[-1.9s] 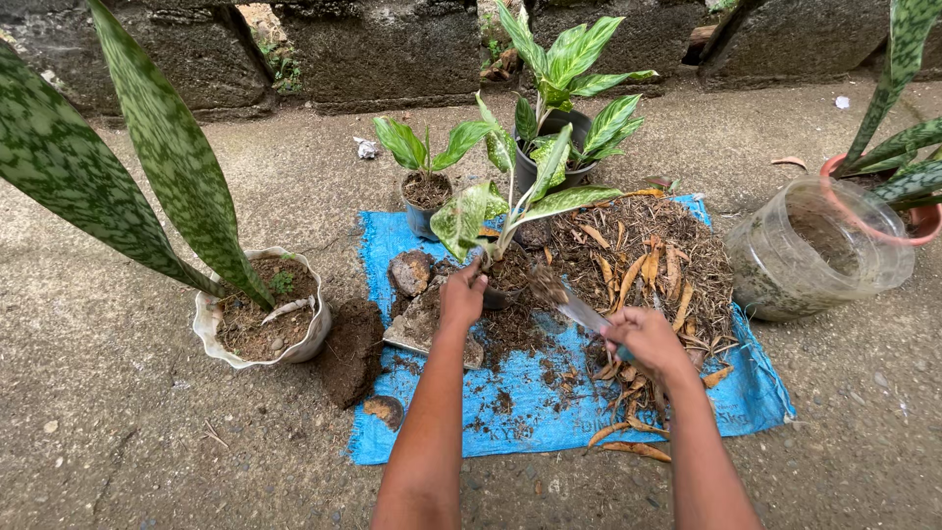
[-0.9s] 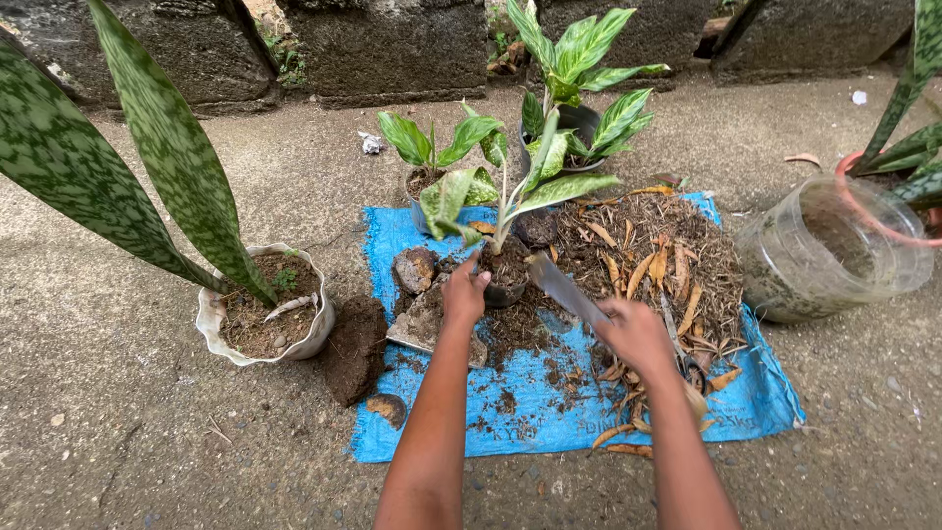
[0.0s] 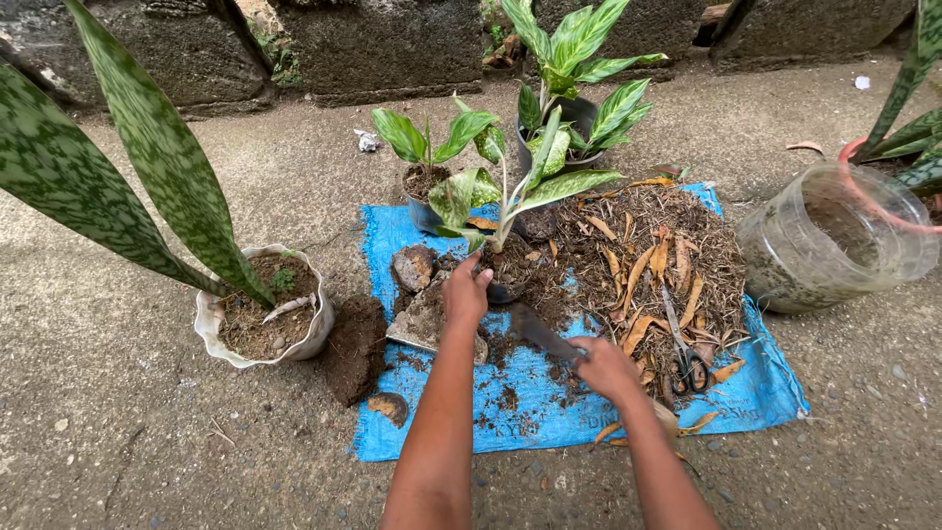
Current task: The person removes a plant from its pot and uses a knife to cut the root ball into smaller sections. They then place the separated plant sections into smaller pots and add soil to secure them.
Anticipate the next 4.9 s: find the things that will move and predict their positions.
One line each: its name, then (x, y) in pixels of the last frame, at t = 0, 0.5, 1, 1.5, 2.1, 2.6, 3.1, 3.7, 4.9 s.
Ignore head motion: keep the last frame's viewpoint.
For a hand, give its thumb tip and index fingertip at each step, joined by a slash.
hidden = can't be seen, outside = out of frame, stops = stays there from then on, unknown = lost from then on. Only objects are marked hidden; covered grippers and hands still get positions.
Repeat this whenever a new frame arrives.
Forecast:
large knife with wooden handle: (574, 355) (598, 360) (619, 355) (560, 342) (583, 298) (576, 296) (615, 301) (559, 356) (599, 295)
left hand: (491, 271)/(476, 249) (485, 273)/(473, 256) (485, 273)/(473, 251) (489, 272)/(474, 247) (485, 267)/(480, 247) (490, 283)/(475, 246) (484, 264)/(469, 246) (502, 276)/(468, 266) (481, 278)/(485, 273)
right hand: (574, 360)/(561, 340) (602, 367)/(586, 353) (622, 362)/(621, 358) (554, 337)/(558, 325) (579, 306)/(571, 282) (578, 291)/(558, 275) (608, 310)/(607, 290) (555, 361)/(559, 349) (571, 272)/(560, 271)

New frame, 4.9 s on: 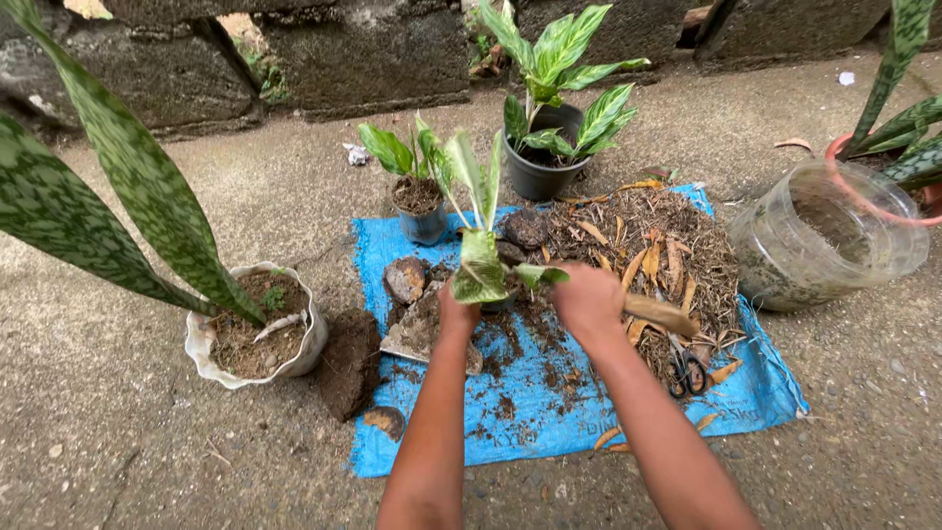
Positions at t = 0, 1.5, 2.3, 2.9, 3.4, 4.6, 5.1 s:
large knife with wooden handle: (592, 297) (602, 361) (578, 339) (579, 312) (602, 316) (571, 296) (589, 293)
left hand: (474, 283)/(478, 278) (499, 282)/(478, 283) (502, 297)/(476, 252) (502, 296)/(464, 256) (500, 291)/(467, 267) (482, 278)/(480, 266) (486, 271)/(472, 270)
right hand: (563, 275)/(552, 275) (603, 368)/(601, 350) (572, 338)/(572, 317) (565, 302)/(545, 275) (576, 307)/(566, 289) (557, 290)/(544, 272) (570, 284)/(546, 271)

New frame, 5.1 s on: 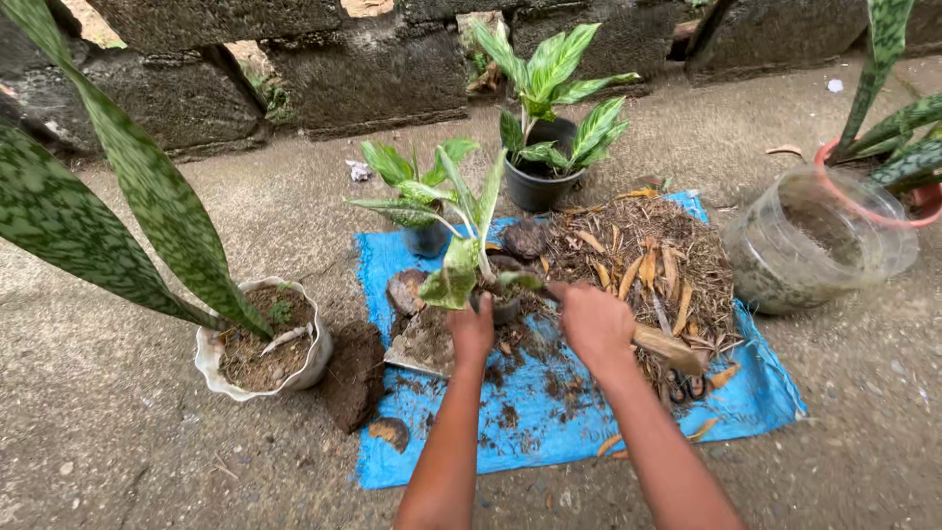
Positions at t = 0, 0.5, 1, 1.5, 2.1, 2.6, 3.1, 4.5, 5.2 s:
large knife with wooden handle: (589, 314) (609, 341) (588, 331) (565, 363) (581, 325) (567, 330) (596, 332) (538, 335) (524, 374)
small potted plant with pale speckled leaves: (487, 274) (483, 281) (479, 286) (484, 286) (483, 287) (486, 284) (486, 288) (337, 215) (351, 219)
left hand: (487, 293)/(474, 293) (473, 303)/(470, 288) (466, 304)/(462, 298) (469, 304)/(468, 294) (469, 301)/(467, 287) (473, 306)/(470, 287) (474, 314)/(463, 293) (351, 248)/(326, 241) (427, 303)/(407, 286)
right hand: (570, 306)/(547, 292) (601, 341)/(600, 325) (571, 321)/(564, 316) (556, 366)/(556, 360) (572, 330)/(570, 321) (559, 314)/(551, 311) (593, 340)/(596, 335) (537, 338)/(540, 333) (523, 381)/(524, 349)

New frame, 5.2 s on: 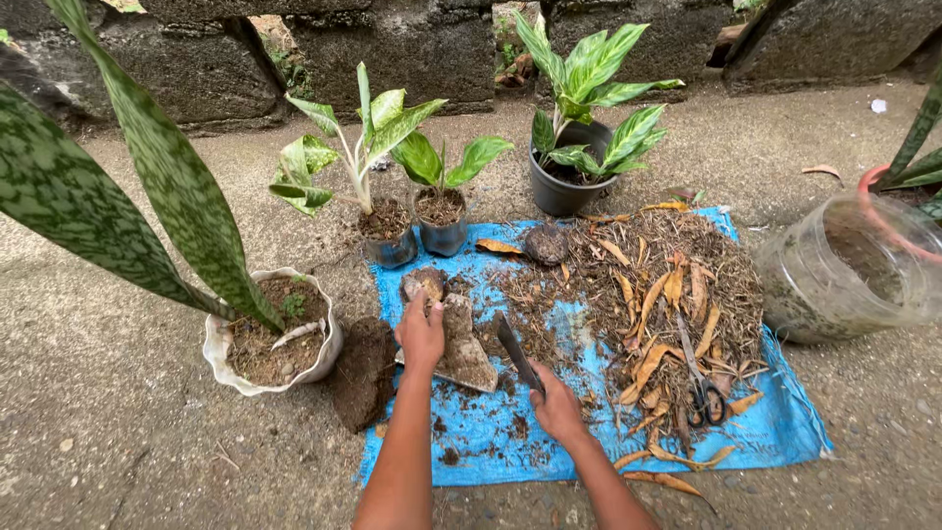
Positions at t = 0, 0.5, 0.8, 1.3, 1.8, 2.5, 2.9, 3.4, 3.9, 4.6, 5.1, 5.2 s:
large knife with wooden handle: (534, 383) (579, 375) (549, 381) (541, 380) (549, 370) (543, 357) (548, 370) (560, 373) (573, 375) stops
flat broken tile slab: (458, 349) (468, 356) (469, 363) (465, 362) (467, 359) (462, 385) stops
rounded pale brown stone: (424, 286) (424, 286) (424, 286) (424, 286) (424, 286) (423, 290) (408, 289) (393, 283) (385, 273) (427, 293) (422, 314) (422, 314)
left hand: (439, 305)/(419, 286) (472, 390)/(443, 327) (451, 363)/(437, 331) (433, 342)/(425, 322) (491, 346)/(439, 317) (442, 317)/(442, 287) (415, 311)/(403, 288) (383, 305)/(375, 289) (375, 304)/(366, 291) (423, 314)/(411, 295) (491, 359)/(457, 324) (494, 362)/(459, 326)
right hand: (533, 390)/(535, 358) (571, 384)/(578, 358) (540, 382)/(544, 374) (529, 396)/(536, 363) (542, 394)/(549, 357) (544, 390)/(545, 357) (545, 392)/(565, 360) (484, 323)/(486, 311) (424, 347)/(407, 332) (515, 363)/(500, 323) (509, 351)/(508, 338) (513, 354)/(511, 337)

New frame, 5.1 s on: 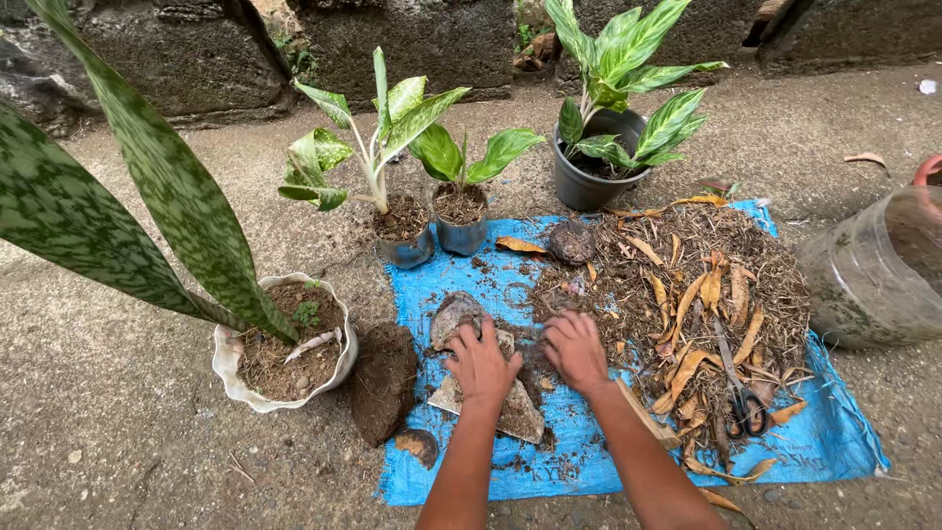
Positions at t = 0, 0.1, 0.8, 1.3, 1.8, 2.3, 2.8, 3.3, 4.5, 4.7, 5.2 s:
large knife with wooden handle: (618, 386) (618, 386) (618, 386) (618, 386) (611, 394) (604, 403) (592, 385) (535, 413) (519, 426) (513, 405) (504, 411)
flat broken tile slab: (495, 392) (493, 391) (484, 375) (486, 390) (491, 439) stops
large dark soil clod: (383, 383) (383, 383) (383, 383) (383, 383) (383, 383) (387, 386) (445, 361) (486, 375) (463, 388) (459, 384) (453, 377)
left hand: (519, 359)/(483, 320) (522, 363)/(485, 322) (508, 354)/(484, 312) (505, 357)/(484, 326) (460, 330)/(433, 292) (421, 389)/(374, 345) (466, 385)/(439, 330) (492, 383)/(442, 332) (452, 366)/(412, 332) stops
right hand: (537, 350)/(536, 336) (541, 354)/(540, 335) (608, 343)/(591, 317) (603, 323)/(589, 303) (592, 354)/(575, 342) (595, 375)/(598, 356) (579, 387)/(584, 378) (527, 425)/(541, 391) (506, 435)/(517, 410) (508, 421)/(519, 403) (503, 427)/(516, 417)

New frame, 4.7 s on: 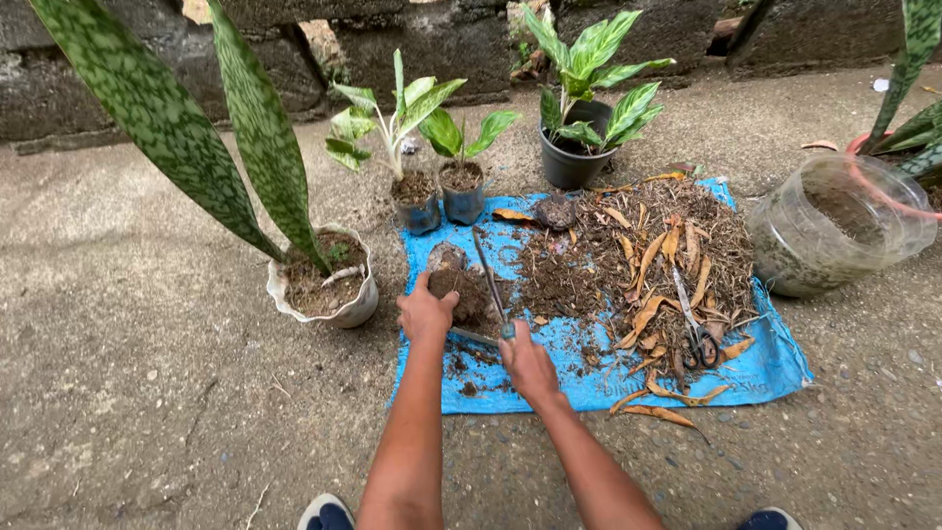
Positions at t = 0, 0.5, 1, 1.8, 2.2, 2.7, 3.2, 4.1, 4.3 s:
left hand: (456, 299)/(425, 273) (454, 296)/(424, 271) (453, 299)/(425, 272) (449, 297)/(426, 266) (449, 300)/(433, 264) (451, 294)/(439, 258) (454, 289)/(439, 255) (461, 294)/(444, 259) (463, 296)/(447, 260)
right hand: (504, 345)/(514, 333) (501, 356)/(513, 349) (502, 348)/(516, 341) (497, 357)/(507, 351) (504, 349)/(517, 345) (503, 339)/(511, 342) (492, 356)/(502, 355) (504, 361)/(509, 350) (504, 346)/(511, 335)

